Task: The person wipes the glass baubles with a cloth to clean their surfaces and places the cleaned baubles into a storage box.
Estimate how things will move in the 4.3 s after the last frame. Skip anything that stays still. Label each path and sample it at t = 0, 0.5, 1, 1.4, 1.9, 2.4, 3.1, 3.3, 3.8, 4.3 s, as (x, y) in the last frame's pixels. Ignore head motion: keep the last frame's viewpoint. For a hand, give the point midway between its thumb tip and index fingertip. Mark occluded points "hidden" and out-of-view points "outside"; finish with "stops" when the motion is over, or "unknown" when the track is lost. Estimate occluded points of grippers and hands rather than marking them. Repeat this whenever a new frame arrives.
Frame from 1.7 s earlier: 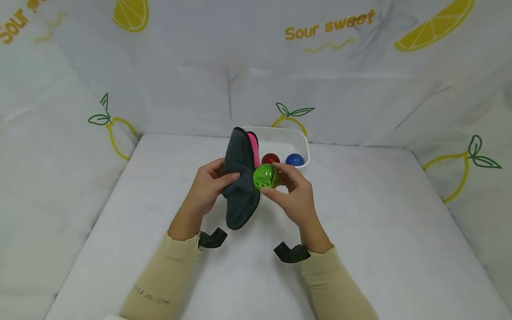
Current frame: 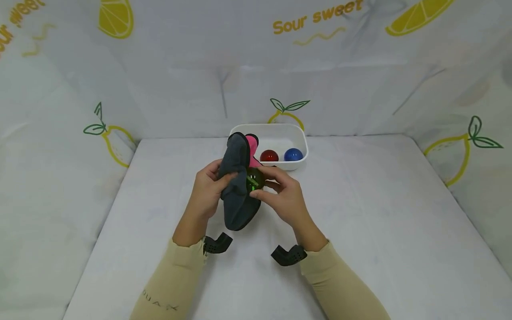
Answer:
green glass bauble: (254, 180) (258, 175) (260, 176) (260, 176) (258, 177) (262, 182) (259, 176) (261, 176) (265, 176) hidden
gray and pink cloth: (239, 181) (246, 180) (248, 182) (246, 181) (245, 181) (249, 184) (242, 183) (245, 183) (252, 182) (253, 183)
left hand: (242, 168) (248, 171) (254, 174) (250, 170) (248, 170) (253, 174) (246, 169) (250, 173) (258, 178) (260, 177)
right hand: (260, 181) (271, 174) (272, 170) (273, 170) (269, 171) (272, 174) (267, 179) (269, 182) (271, 176) (270, 174)

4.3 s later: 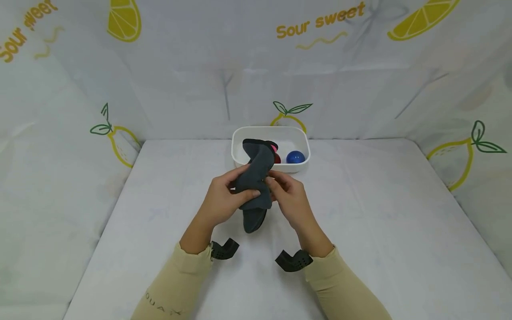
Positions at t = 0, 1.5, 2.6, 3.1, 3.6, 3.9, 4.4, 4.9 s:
green glass bauble: hidden (267, 182) (260, 182) (255, 188) (261, 181) (268, 186) (257, 178) (261, 186)
gray and pink cloth: (255, 184) (252, 185) (246, 187) (242, 192) (248, 185) (253, 185) (244, 181) (248, 184)
left hand: (262, 178) (257, 177) (252, 177) (247, 183) (256, 180) (262, 184) (251, 174) (255, 179)
right hand: (272, 175) (274, 175) (265, 185) (266, 188) (267, 182) (274, 178) (268, 181) (266, 187)

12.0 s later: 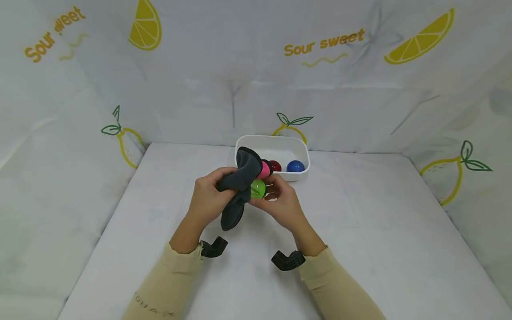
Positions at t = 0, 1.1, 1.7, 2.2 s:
green glass bauble: (257, 188) (258, 162) (248, 161) (246, 163)
gray and pink cloth: (242, 184) (209, 182) (214, 188) (214, 188)
left hand: (246, 179) (213, 189) (223, 198) (222, 197)
right hand: (261, 191) (261, 159) (251, 158) (249, 159)

